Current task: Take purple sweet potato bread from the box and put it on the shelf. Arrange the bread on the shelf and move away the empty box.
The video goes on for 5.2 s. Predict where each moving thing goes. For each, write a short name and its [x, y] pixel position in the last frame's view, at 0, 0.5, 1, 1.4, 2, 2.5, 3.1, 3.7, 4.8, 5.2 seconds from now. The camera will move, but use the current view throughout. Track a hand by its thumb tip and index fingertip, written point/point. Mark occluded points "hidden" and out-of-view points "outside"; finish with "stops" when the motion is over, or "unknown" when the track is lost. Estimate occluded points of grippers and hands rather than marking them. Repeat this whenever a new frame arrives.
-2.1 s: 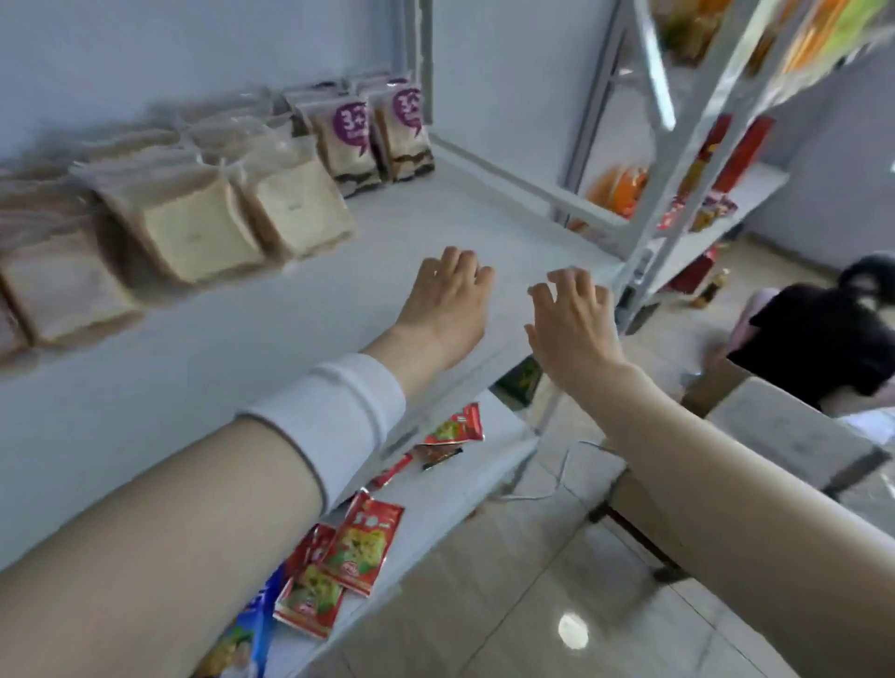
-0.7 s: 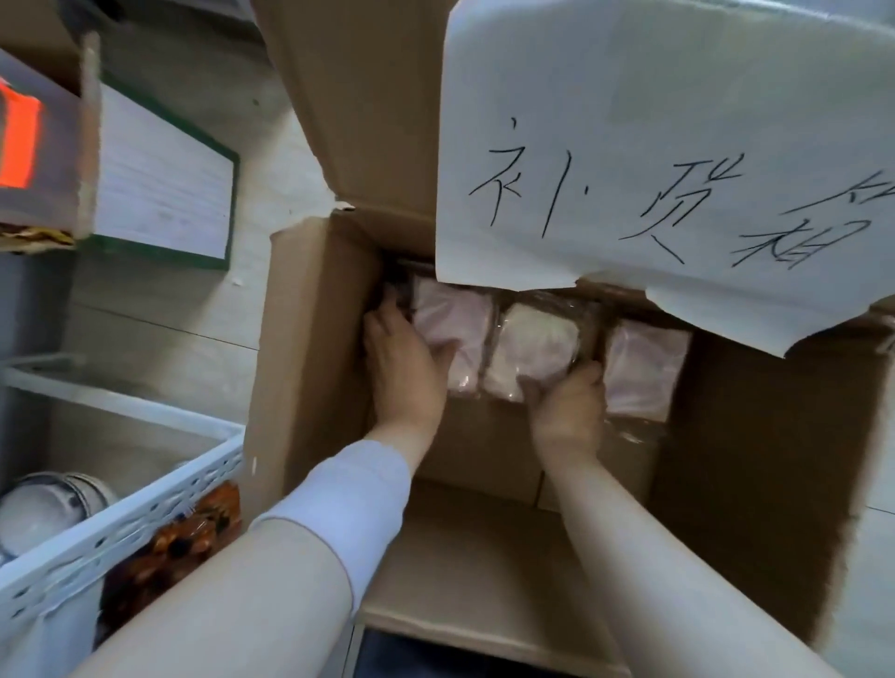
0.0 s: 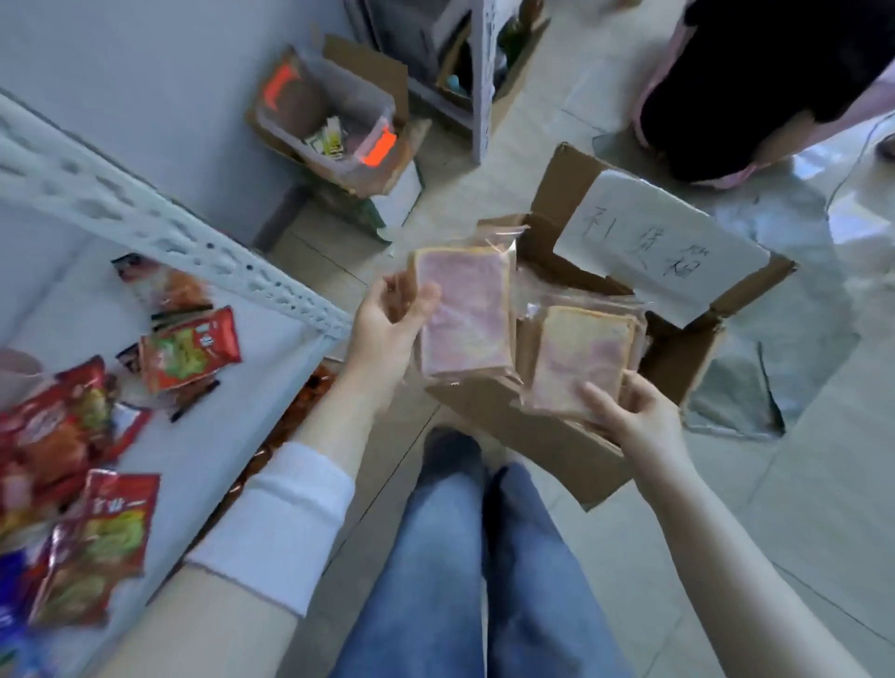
packaged purple sweet potato bread: [464, 310] hidden outside outside outside stops
packaged purple sweet potato bread: [580, 362] hidden hidden outside outside stops
packaged purple sweet potato bread: hidden hidden hidden hidden hidden [528, 296] [528, 296] [534, 324] hidden hidden
packaged purple sweet potato bread: [621, 353] [621, 353] [621, 353] [621, 353] [621, 353] [621, 353] [621, 353] [614, 353] outside hidden
right hand: [578, 383]/[586, 372] outside outside outside outside [661, 584]/[702, 506] [610, 373]/[641, 376] [593, 355]/[623, 385] outside unknown

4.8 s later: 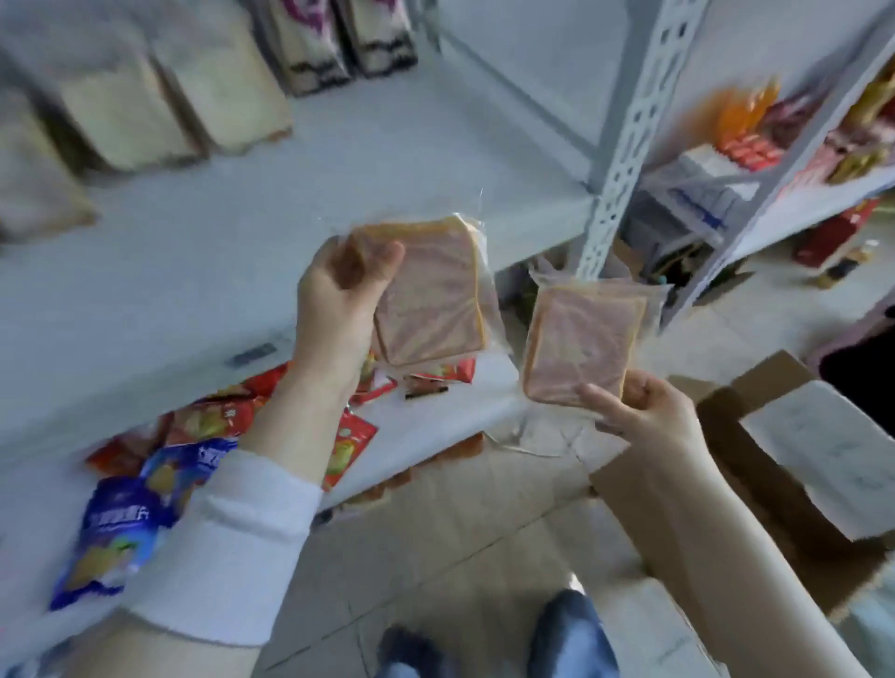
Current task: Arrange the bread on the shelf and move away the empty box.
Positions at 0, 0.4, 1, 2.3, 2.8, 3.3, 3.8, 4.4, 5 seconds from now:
packaged purple sweet potato bread: [424, 292] outside outside outside outside outside outside outside outside
packaged purple sweet potato bread: [583, 345] [141, 229] [53, 201] [79, 222] stops
left hand: [402, 246]/[390, 248] outside outside outside outside outside outside outside outside
right hand: [581, 385]/[591, 377] [133, 270]/[172, 259] [47, 224]/[83, 154] outside outside outside outside outside outside

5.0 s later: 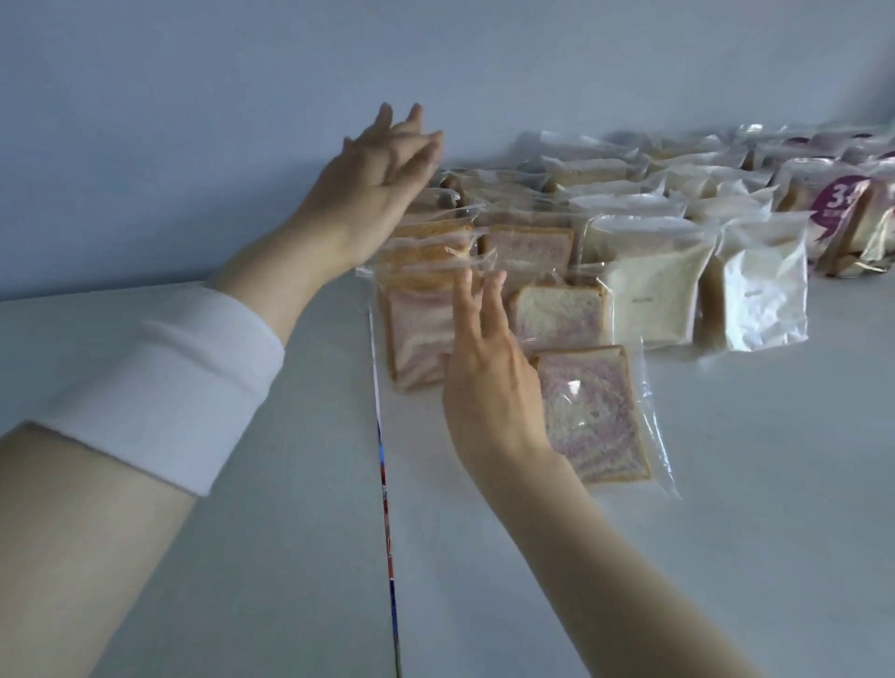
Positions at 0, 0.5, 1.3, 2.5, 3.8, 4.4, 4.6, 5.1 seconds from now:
packaged purple sweet potato bread: [562, 317] [562, 317] [549, 259] [547, 250] stops
packaged purple sweet potato bread: [590, 415] [564, 403] [547, 323] [545, 312] [547, 309] [566, 321] stops
left hand: [434, 143]/[443, 132] [561, 278]/[554, 249] [548, 312]/[547, 224] [575, 291]/[538, 196] [422, 329]/[364, 271] [397, 244]/[358, 207] [393, 244]/[347, 210] [613, 332]/[612, 201]
right hand: [468, 348]/[469, 250] [556, 425]/[594, 372] [534, 332]/[599, 277] [526, 350]/[592, 279] [516, 343]/[594, 281] [479, 345]/[459, 304] [476, 344]/[458, 297] [665, 358]/[727, 281]

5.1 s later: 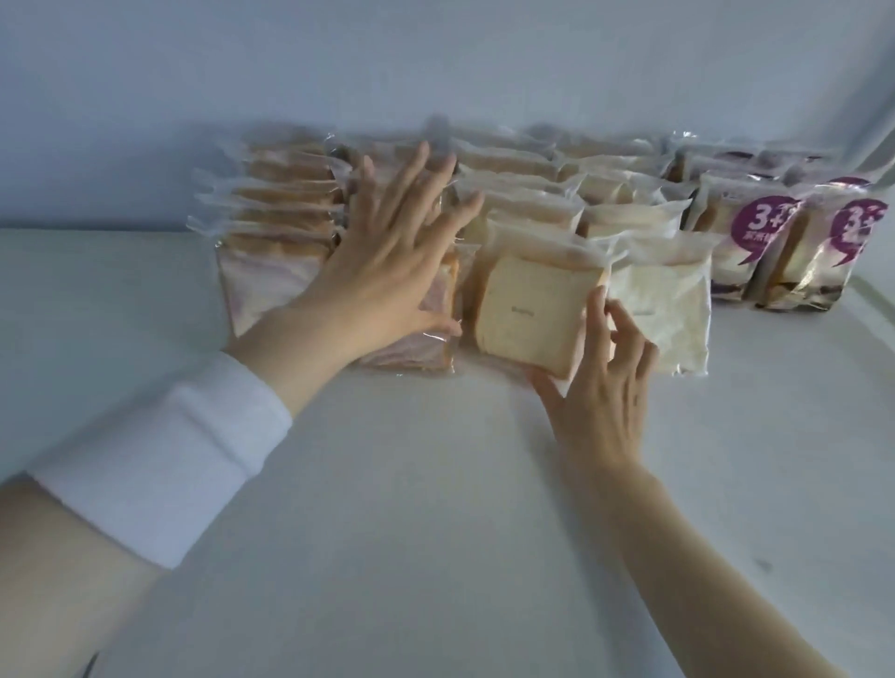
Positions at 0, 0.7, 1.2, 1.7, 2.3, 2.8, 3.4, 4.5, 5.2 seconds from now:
packaged white bread: [534, 308] [519, 287] [524, 286] [525, 298] [525, 298] [525, 298] [514, 281] [521, 274] [521, 274]
packaged white bread: [664, 310] [664, 310] [664, 310] [653, 312] [627, 280] [615, 283] [612, 285] [639, 281] [666, 313]
left hand: [460, 327]/[466, 186] [527, 285]/[547, 169] [530, 284]/[562, 171] [651, 297]/[661, 224] [611, 285]/[642, 182] [589, 299]/[621, 188] [576, 308]/[543, 225] [637, 277]/[652, 205] [740, 236]/[747, 173]
right hand: [529, 365]/[600, 290] [519, 335]/[569, 257] [537, 344]/[575, 255] [645, 362]/[691, 313] [611, 321]/[668, 268] [607, 312]/[662, 262] [610, 315]/[658, 270] [635, 312]/[652, 291] [719, 274]/[754, 246]

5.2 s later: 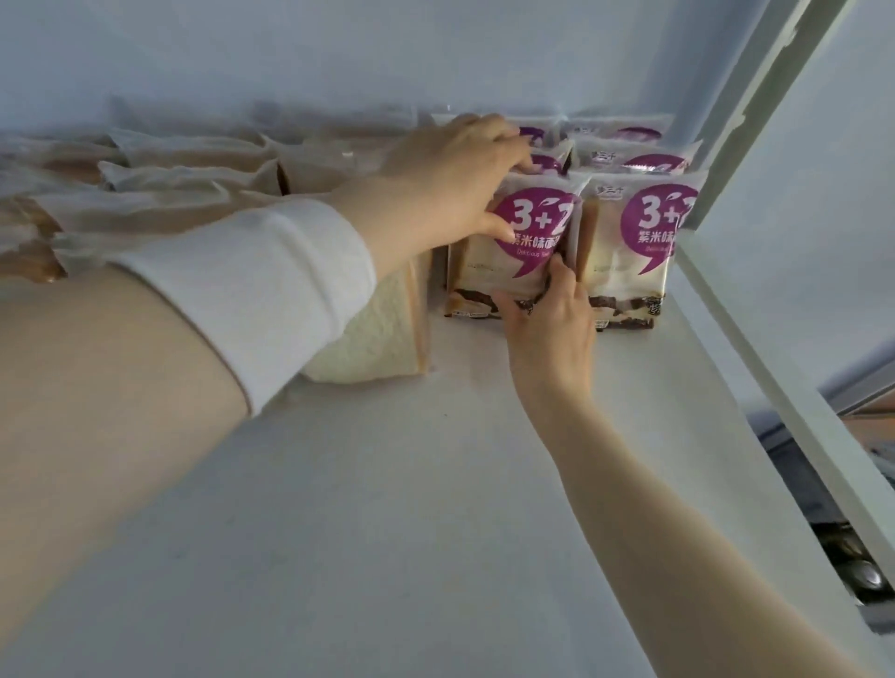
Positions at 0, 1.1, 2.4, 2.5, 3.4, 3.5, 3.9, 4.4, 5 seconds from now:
bread pack with purple 3+2 label: [509, 249] [503, 247] [491, 268] [491, 268] [491, 268] [491, 268] [491, 268] [491, 268] hidden
bread pack with purple 3+2 label: [632, 250] [638, 254] [593, 247] [589, 248] [592, 242] [604, 248] [596, 239] [596, 239] hidden
left hand: [514, 238]/[524, 154] [548, 255]/[578, 103] [613, 259]/[639, 121] [607, 259]/[634, 120] [594, 250]/[655, 107] [601, 258]/[678, 139] [569, 494]/[589, 389] unknown
right hand: [501, 286]/[553, 247] [618, 283]/[670, 225] [571, 296]/[627, 206] [570, 301]/[600, 206] [575, 299]/[656, 220] [587, 311]/[670, 236] [703, 592]/[773, 488] unknown

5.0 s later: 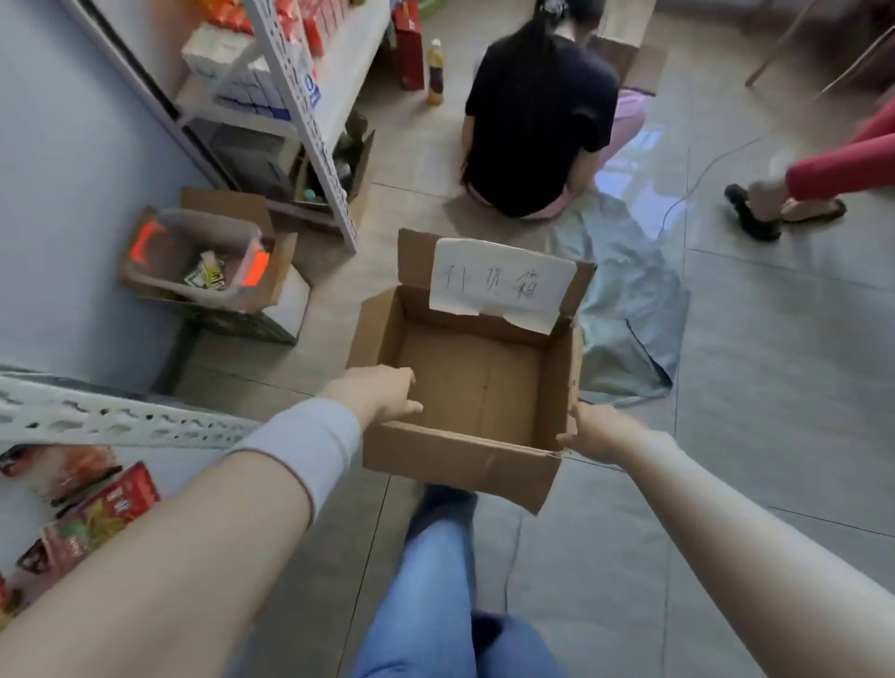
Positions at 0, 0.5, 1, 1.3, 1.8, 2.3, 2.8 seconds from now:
cardboard box with paper label: [473, 384] [470, 384] [468, 401] [458, 435] outside outside outside
left hand: [421, 404]/[407, 379] [385, 341]/[367, 338] [360, 367]/[355, 366] [313, 456]/[305, 452] outside outside unknown
right hand: [553, 433]/[574, 410] [564, 372]/[573, 374] [580, 382]/[582, 381] [585, 379]/[584, 372] [376, 532]/[379, 509] outside unknown

